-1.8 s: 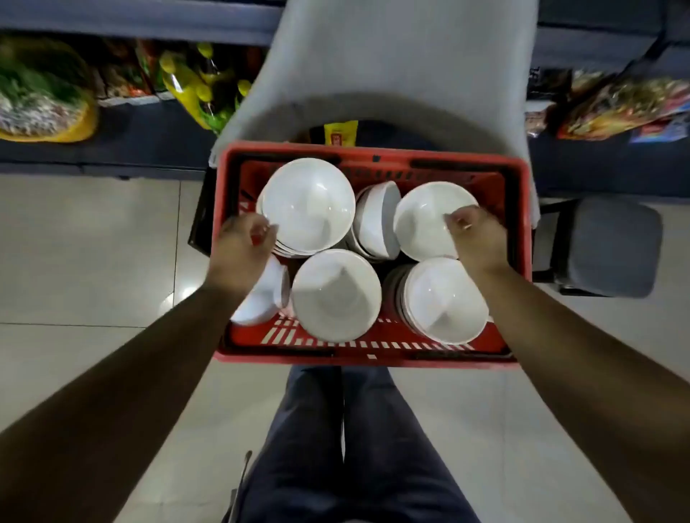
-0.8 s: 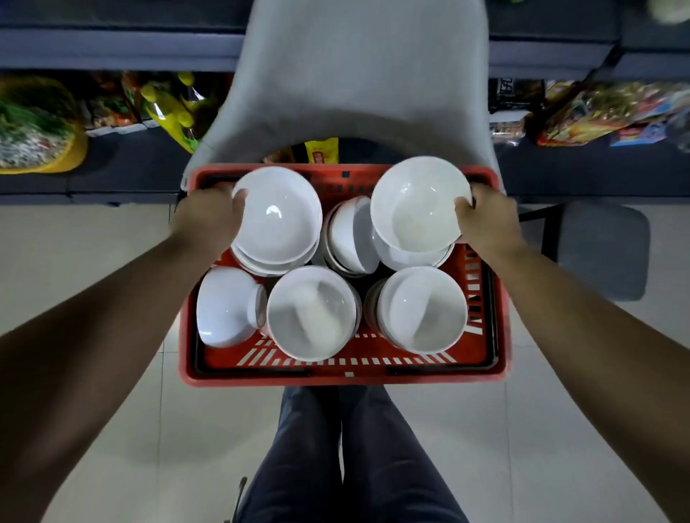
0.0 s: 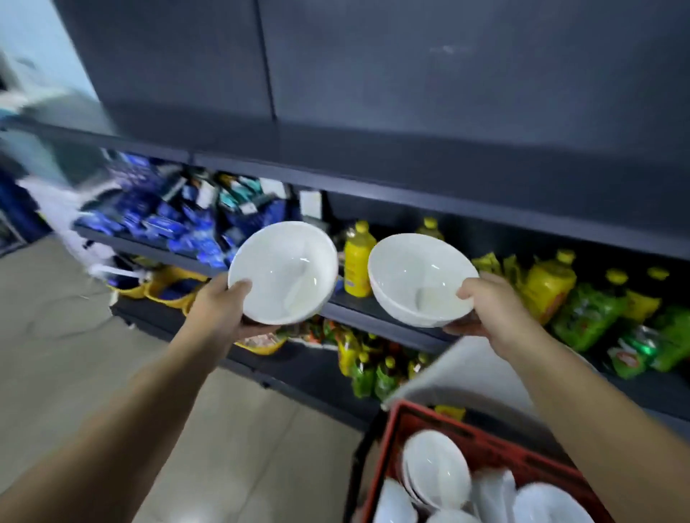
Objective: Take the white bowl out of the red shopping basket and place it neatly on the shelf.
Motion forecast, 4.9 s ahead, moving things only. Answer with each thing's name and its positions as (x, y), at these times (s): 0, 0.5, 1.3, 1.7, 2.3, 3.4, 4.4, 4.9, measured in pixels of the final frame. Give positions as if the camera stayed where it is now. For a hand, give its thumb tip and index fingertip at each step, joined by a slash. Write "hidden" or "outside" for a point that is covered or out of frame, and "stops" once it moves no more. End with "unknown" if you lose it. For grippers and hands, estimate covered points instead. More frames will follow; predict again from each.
white ceramic bowl: (284, 273) (156, 173) (266, 115) (278, 115) (283, 114) hidden hidden hidden
white ceramic bowl: (422, 279) (266, 181) (322, 121) (330, 123) (330, 119) hidden hidden hidden
white ceramic bowl: (437, 468) (437, 468) (437, 468) (437, 468) (437, 468) (437, 468) (437, 468) (442, 442)
white ceramic bowl: (453, 517) (453, 517) (453, 517) (453, 517) (453, 517) (453, 517) outside outside
left hand: (245, 282)/(251, 271) (125, 181)/(135, 173) (253, 119)/(256, 117) (269, 112)/(271, 117) (272, 101)/(275, 114) (425, 455)/(428, 457) (416, 447)/(418, 433) (416, 429)/(415, 419)
right hand: (457, 290)/(450, 280) (294, 191)/(285, 185) (335, 126)/(338, 115) (339, 127)/(345, 120) (338, 111)/(348, 123) outside outside outside

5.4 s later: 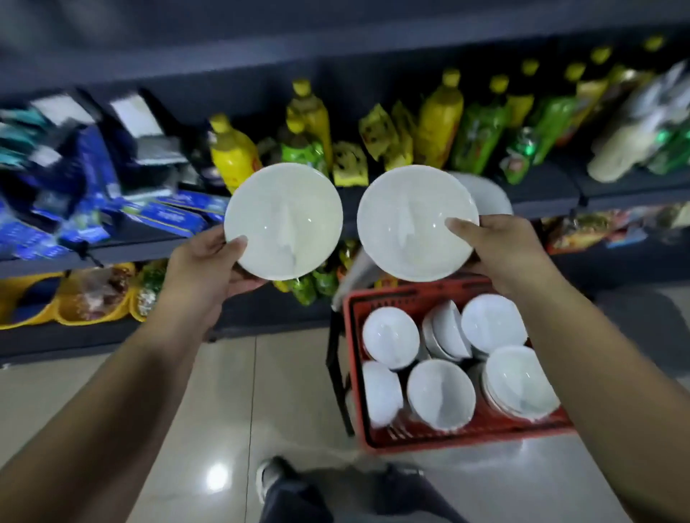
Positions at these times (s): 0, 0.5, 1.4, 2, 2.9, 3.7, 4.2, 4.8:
white ceramic bowl: (284, 221) outside outside outside outside hidden hidden hidden
white ceramic bowl: (418, 223) (92, 104) outside outside outside hidden hidden hidden
white ceramic bowl: (441, 394) (441, 394) (441, 394) (441, 394) (441, 394) (441, 394) (441, 394) (480, 373)
left hand: (241, 236)/(245, 223) outside outside outside outside (382, 356)/(383, 357) (384, 366)/(352, 345) (412, 324)/(394, 310)
right hand: (446, 219)/(444, 235) (154, 81)/(172, 110) outside outside outside (479, 408)/(484, 418) (456, 385)/(470, 394) (516, 385)/(510, 387)

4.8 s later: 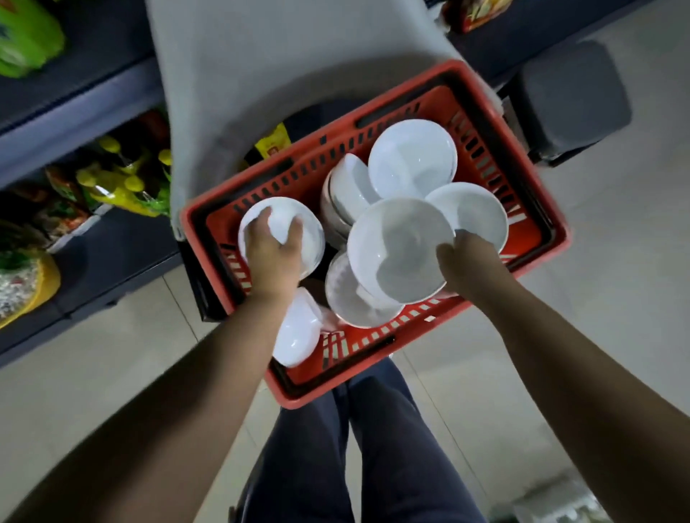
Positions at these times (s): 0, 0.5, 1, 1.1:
bluish-white ceramic bowl: (282, 235) (284, 240) (267, 236) (252, 231)
white ceramic bowl: (401, 250) (425, 226) (413, 223) (403, 204)
left hand: (292, 214)/(262, 202) (271, 216)/(239, 218) (219, 218)/(212, 212) (189, 222)/(188, 220)
right hand: (451, 244)/(443, 245) (464, 227)/(457, 225) (450, 221)/(437, 219) (444, 206)/(428, 206)

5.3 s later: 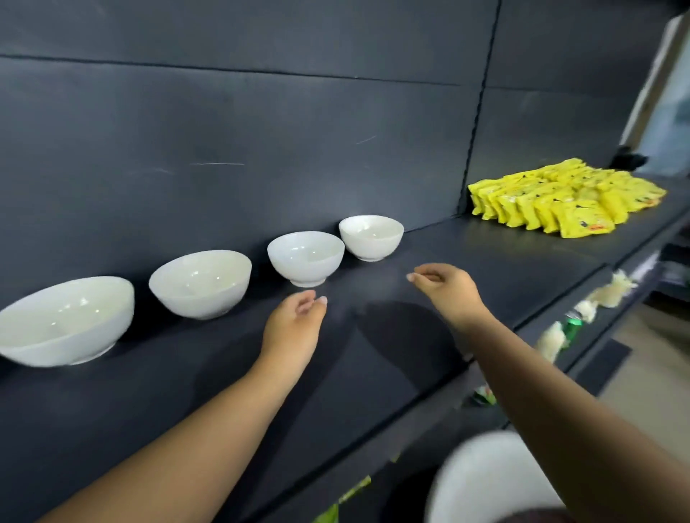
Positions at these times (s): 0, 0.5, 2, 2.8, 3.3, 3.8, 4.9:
left hand: (323, 293)/(316, 282) outside outside outside outside outside unknown
right hand: (405, 276)/(409, 274) outside outside outside outside outside outside

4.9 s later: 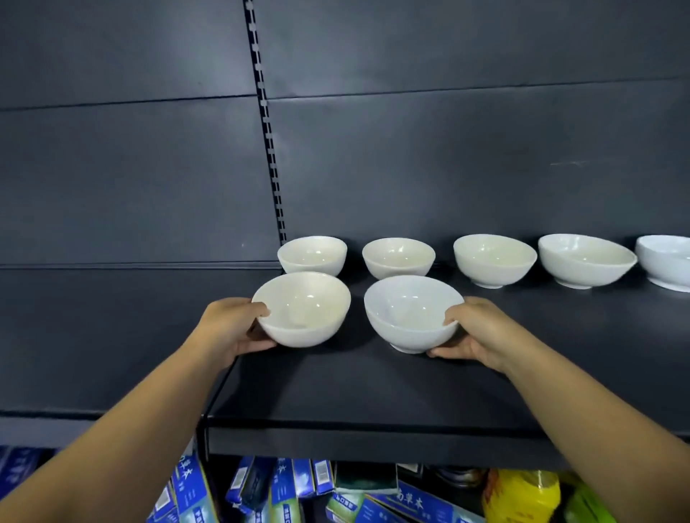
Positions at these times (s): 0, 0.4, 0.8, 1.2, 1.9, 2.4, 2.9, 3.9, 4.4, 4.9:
cream-white ceramic bowl: (302, 308) (306, 302) (292, 292) stops
left hand: (268, 311)/(270, 308) (251, 290)/(259, 290) (430, 428)/(454, 442) unknown
right hand: (444, 323)/(433, 310) (431, 307)/(437, 307) (681, 517)/outside unknown

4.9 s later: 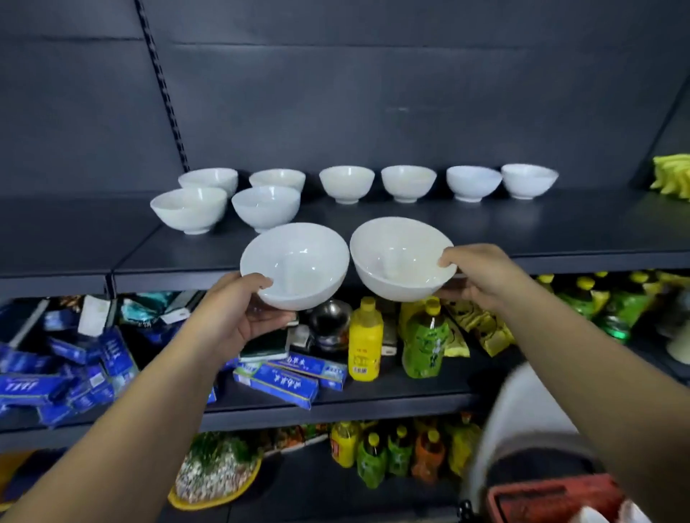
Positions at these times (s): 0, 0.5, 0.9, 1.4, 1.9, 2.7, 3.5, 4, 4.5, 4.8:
bluish-white ceramic bowl: (294, 265) (346, 199) (350, 149) (349, 163) (343, 170) (359, 153) hidden hidden hidden hidden
cream-white ceramic bowl: (402, 258) (428, 196) (415, 145) (408, 156) (406, 159) (413, 152) hidden hidden hidden hidden
left hand: (271, 283)/(272, 275) (330, 207)/(327, 204) (331, 154)/(328, 153) (327, 152)/(328, 158) (328, 148)/(321, 159) (395, 185)/(412, 185) outside outside outside outside
right hand: (437, 264)/(435, 258) (451, 209)/(451, 204) (439, 154)/(437, 151) (429, 156)/(429, 157) (425, 164)/(431, 164) (476, 197)/(475, 209) outside outside outside outside

